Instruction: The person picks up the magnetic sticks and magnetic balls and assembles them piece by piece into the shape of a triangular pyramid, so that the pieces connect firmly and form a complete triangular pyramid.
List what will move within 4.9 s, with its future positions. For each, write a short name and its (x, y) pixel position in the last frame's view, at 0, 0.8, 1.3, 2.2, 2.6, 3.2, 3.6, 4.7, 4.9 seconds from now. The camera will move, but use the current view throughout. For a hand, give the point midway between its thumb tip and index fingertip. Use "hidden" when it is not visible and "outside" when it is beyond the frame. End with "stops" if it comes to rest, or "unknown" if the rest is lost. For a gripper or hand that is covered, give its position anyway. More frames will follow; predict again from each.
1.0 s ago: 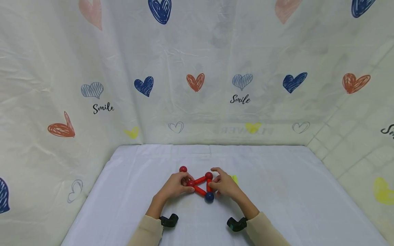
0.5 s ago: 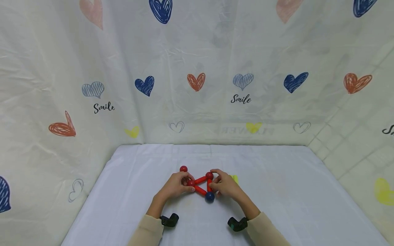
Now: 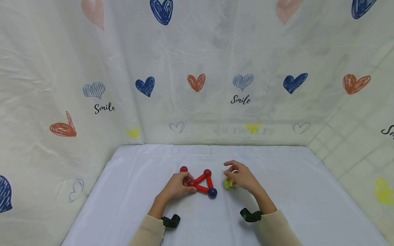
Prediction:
yellow-green magnetic stick: (236, 180) (236, 181) (236, 180) (239, 176) (234, 173) (221, 177) (218, 179) (214, 188) (212, 191)
right hand: (230, 170) (243, 180) (242, 181) (245, 177) (239, 174) (225, 177) (222, 179) (235, 178) (236, 180)

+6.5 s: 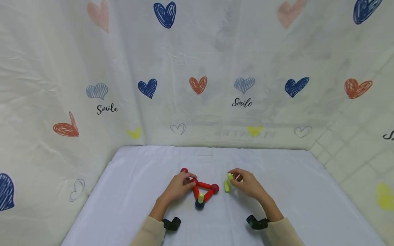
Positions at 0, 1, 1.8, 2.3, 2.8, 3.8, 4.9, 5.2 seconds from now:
red magnetic triangle base with corner balls: (203, 191) (204, 191) (204, 192) (205, 190) (206, 187) (205, 187) (210, 196) (210, 195)
yellow-green magnetic stick: (201, 198) (199, 197) (197, 196) (197, 192) (195, 186) (195, 186) (196, 191) (197, 189)
yellow-green magnetic stick: (231, 177) (217, 185) (218, 187) (218, 187) (217, 188) (216, 187) (219, 200) (218, 200)
yellow-green magnetic stick: (227, 187) (227, 187) hidden hidden (227, 186) (229, 187) (222, 178) (220, 177)
left hand: (201, 182) (201, 182) (201, 184) (205, 190) (204, 188) (204, 189) (207, 195) (206, 193)
right hand: (235, 179) (220, 186) (220, 192) (220, 192) (230, 183) (233, 189) (226, 179) (224, 178)

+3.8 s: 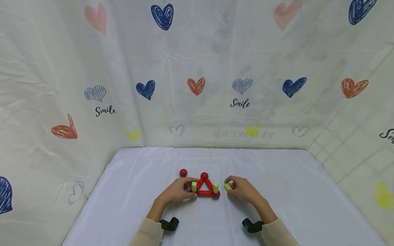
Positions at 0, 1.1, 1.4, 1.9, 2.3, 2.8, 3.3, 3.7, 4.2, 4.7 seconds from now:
red magnetic triangle base with corner balls: (204, 188) (209, 196) (209, 196) (209, 195) (207, 192) stops
yellow-green magnetic stick: (215, 188) (218, 200) (217, 200) (216, 200) (210, 198) (205, 197) stops
yellow-green magnetic stick: (228, 187) (221, 178) (219, 177) (215, 177) (215, 178) (215, 180) (215, 179) (214, 180) (212, 183) (212, 183)
left hand: (203, 189) (206, 196) (206, 194) (204, 192) (201, 188) (199, 183) (199, 182) (201, 182) (202, 184) (203, 185)
right hand: (232, 189) (225, 179) (223, 178) (220, 178) (219, 180) (220, 182) (220, 182) (220, 182) (217, 185) (218, 185)

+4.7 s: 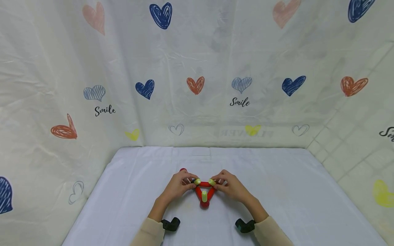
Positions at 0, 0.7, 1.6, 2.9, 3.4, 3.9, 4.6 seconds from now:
yellow-green magnetic stick: (197, 182) (199, 181) (203, 172) stops
yellow-green magnetic stick: (204, 196) (202, 196) (200, 184) stops
left hand: (202, 184) (204, 183) (205, 188) (205, 182) (206, 181) (208, 178) (204, 186)

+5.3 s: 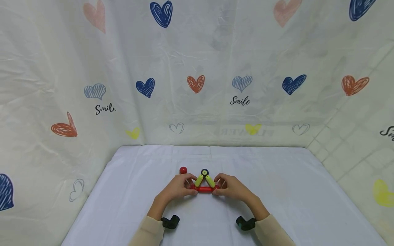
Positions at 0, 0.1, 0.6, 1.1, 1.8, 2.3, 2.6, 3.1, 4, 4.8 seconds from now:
red magnetic triangle base with corner balls: (205, 184) (205, 184) (206, 184) (207, 184) (208, 185) (207, 185) (207, 185) (207, 185) (209, 184) (213, 183)
yellow-green magnetic stick: (199, 180) (199, 181) (201, 182) (201, 182) (201, 182) (201, 182) (202, 183) (204, 179) (203, 181) (207, 179)
yellow-green magnetic stick: (210, 181) (210, 181) (212, 181) (212, 181) (212, 181) (212, 181) (214, 181) (214, 181) (214, 181) (219, 180)
red magnetic ball: (183, 170) (183, 170) (183, 170) (187, 168) (206, 171) (207, 172) (208, 173) (208, 173) (209, 172) (213, 171)
left hand: (203, 188) (202, 188) (188, 171) (193, 168) (212, 172) (213, 173) (214, 174) (213, 175) (207, 187) (211, 186)
right hand: (219, 189) (218, 189) (219, 188) (220, 188) (220, 187) (220, 186) (220, 186) (220, 186) (222, 188) (227, 186)

